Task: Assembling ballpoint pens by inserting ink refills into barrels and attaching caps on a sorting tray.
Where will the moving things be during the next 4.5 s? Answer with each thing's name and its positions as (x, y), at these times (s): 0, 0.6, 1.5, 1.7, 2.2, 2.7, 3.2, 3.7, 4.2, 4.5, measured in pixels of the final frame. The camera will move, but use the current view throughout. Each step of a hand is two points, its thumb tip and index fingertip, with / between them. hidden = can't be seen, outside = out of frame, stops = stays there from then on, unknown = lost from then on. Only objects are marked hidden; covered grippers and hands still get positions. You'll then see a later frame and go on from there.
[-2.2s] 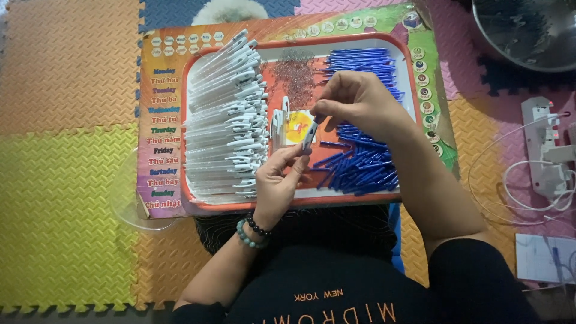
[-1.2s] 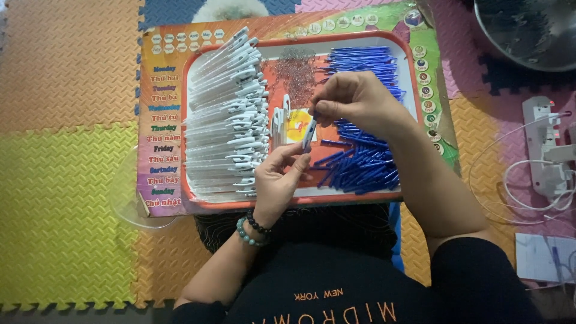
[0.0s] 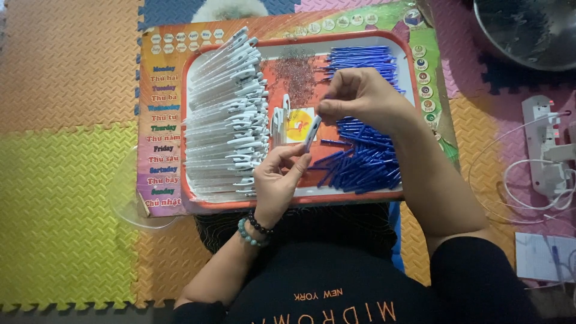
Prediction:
clear pen barrel with white clip: (309, 140) (310, 139) (310, 139) (309, 139) (309, 139) (309, 137) (310, 138) (309, 140) (70, 173) (117, 184)
left hand: (311, 155)/(303, 142) (308, 152)/(304, 142) (311, 154)/(304, 143) (311, 154)/(303, 143) (311, 153)/(304, 142) (311, 153)/(307, 144) (310, 155)/(304, 142) (303, 160)/(300, 144) (83, 185)/(74, 179) (87, 167)/(63, 159)
right hand: (322, 103)/(325, 99) (325, 107)/(323, 100) (320, 114)/(323, 109) (322, 106)/(324, 110) (321, 107)/(326, 117) (324, 106)/(322, 111) (324, 104)/(319, 107) (327, 96)/(324, 98) (314, 97)/(312, 94) (305, 106)/(307, 101)

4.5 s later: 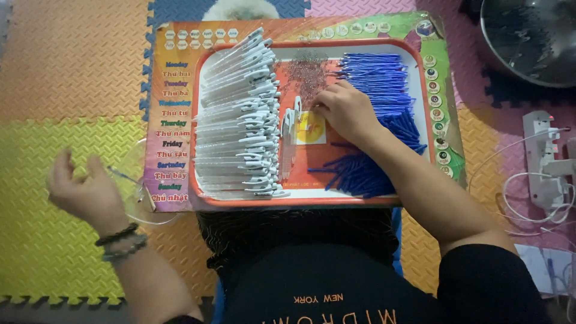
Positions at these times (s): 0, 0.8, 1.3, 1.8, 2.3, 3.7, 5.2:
clear pen barrel with white clip: hidden hidden (323, 129) (325, 127) (329, 124) (313, 130) (333, 143)
left hand: (96, 158)/(73, 149) (284, 147)/(277, 148) (311, 154)/(315, 137) (309, 155)/(313, 138) (303, 155)/(302, 136) (316, 156)/(314, 133) (327, 167)/(330, 144)
right hand: (317, 108)/(318, 104) (334, 91)/(333, 87) (355, 81)/(359, 70) (350, 98)/(351, 97) (366, 91)/(370, 78) (368, 114)/(369, 109) (354, 104)/(350, 96)

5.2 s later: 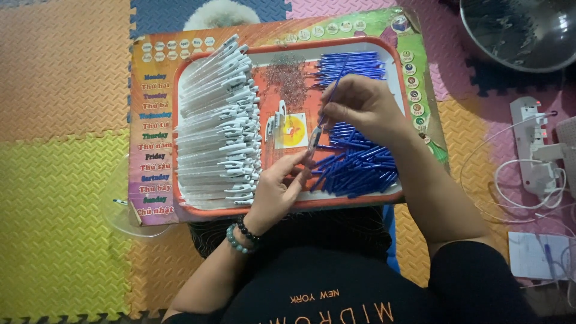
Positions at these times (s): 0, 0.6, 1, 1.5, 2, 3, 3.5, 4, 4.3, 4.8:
clear pen barrel with white clip: (311, 147) (300, 146) (308, 147) (312, 146) (312, 146) (308, 144) (309, 144) (156, 158) (66, 166) hidden
blue pen plunger cap: hidden (320, 146) (333, 96) (326, 110) (323, 120) (317, 120) (318, 121) (145, 135) (39, 144) hidden
left hand: (307, 171)/(308, 148) (302, 166)/(302, 144) (307, 168)/(305, 147) (309, 169)/(306, 146) (308, 170)/(306, 148) (306, 166)/(303, 145) (306, 168)/(305, 147) (249, 173)/(239, 146) (94, 180)/(74, 169) (101, 166)/(83, 156)
right hand: (327, 107)/(323, 100) (324, 147)/(327, 139) (336, 98)/(336, 71) (327, 109)/(330, 85) (328, 105)/(329, 94) (320, 114)/(320, 117) (323, 116)/(318, 116) (323, 112)/(322, 115) (322, 119)/(321, 118) (330, 107)/(325, 93)

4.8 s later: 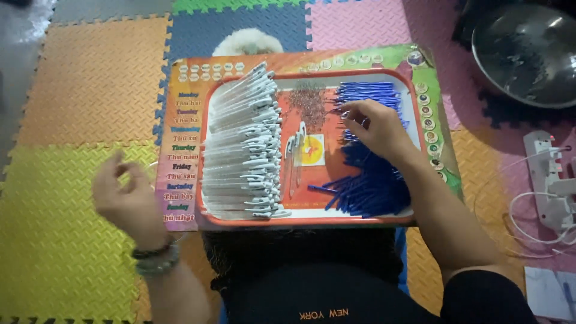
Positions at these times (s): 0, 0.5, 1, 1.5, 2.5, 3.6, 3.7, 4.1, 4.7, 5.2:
clear pen barrel with white clip: (295, 157) (296, 151) (317, 160) (329, 166) (317, 157) (329, 157) (329, 160) (328, 160) (308, 158) (321, 160)
thin blue ink refill: hidden hidden hidden hidden (353, 130) (335, 143) hidden hidden hidden hidden
left hand: (136, 167)/(123, 156) (295, 167)/(302, 149) (317, 174)/(313, 144) (329, 179)/(327, 153) (316, 172)/(310, 147) (320, 175)/(325, 156) (321, 175)/(326, 157) (320, 175)/(326, 157) (308, 170)/(309, 152) (320, 175)/(320, 156)
right hand: (347, 126)/(342, 112) (343, 123)/(342, 115) (350, 120)/(350, 106) (342, 145)/(342, 132) (358, 132)/(358, 127) (337, 126)/(332, 129) (335, 129)/(329, 132) (342, 140)/(325, 132) (338, 176)/(338, 170) (345, 122)/(344, 101)

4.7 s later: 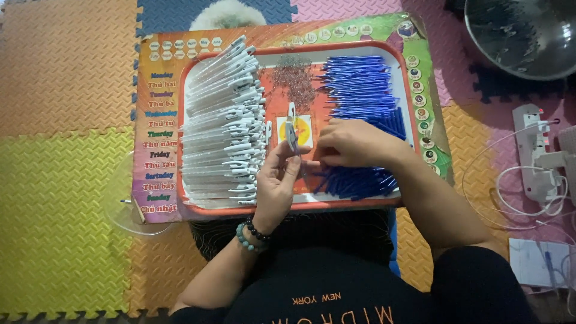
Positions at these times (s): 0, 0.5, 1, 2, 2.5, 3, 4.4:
clear pen barrel with white clip: (293, 146) (308, 147) (315, 148) (317, 151) (319, 152) (316, 150) hidden
blue pen plunger cap: hidden (331, 101) (333, 96) (331, 118) (326, 127) (322, 128) hidden
left hand: (294, 157)/(295, 137) (308, 162)/(307, 141) (313, 164)/(314, 142) (312, 166)/(315, 146) (313, 167)/(317, 146) (312, 166)/(315, 146) (248, 183)/(246, 154)
right hand: (328, 161)/(328, 154) (333, 103)/(332, 79) (336, 100)/(327, 90) (331, 117)/(325, 101) (332, 115)/(330, 106) (327, 120)/(324, 118) (315, 113)/(313, 110)

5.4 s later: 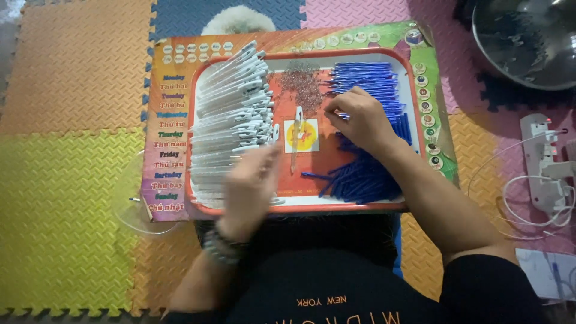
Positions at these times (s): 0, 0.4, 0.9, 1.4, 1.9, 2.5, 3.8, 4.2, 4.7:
clear pen barrel with white clip: (296, 138) (296, 126) (322, 144) (321, 144) (319, 143) (321, 141) (307, 154) (308, 148) (324, 149)
thin blue ink refill: hidden hidden hidden hidden hidden (360, 100) (306, 156) hidden hidden
left hand: (272, 156)/(272, 144) (298, 156)/(294, 129) (316, 170)/(320, 148) (314, 170)/(318, 146) (315, 169)/(317, 147) (319, 170)/(317, 150) (310, 167)/(309, 152) (311, 168)/(307, 153) (319, 172)/(317, 155)
right hand: (327, 113)/(328, 109) (338, 94)/(337, 91) (345, 98)/(337, 99) (344, 104)/(335, 105) (345, 102)/(339, 102) (360, 99)/(363, 97) (338, 122)/(334, 108) (330, 158)/(324, 150) (362, 96)/(360, 93)

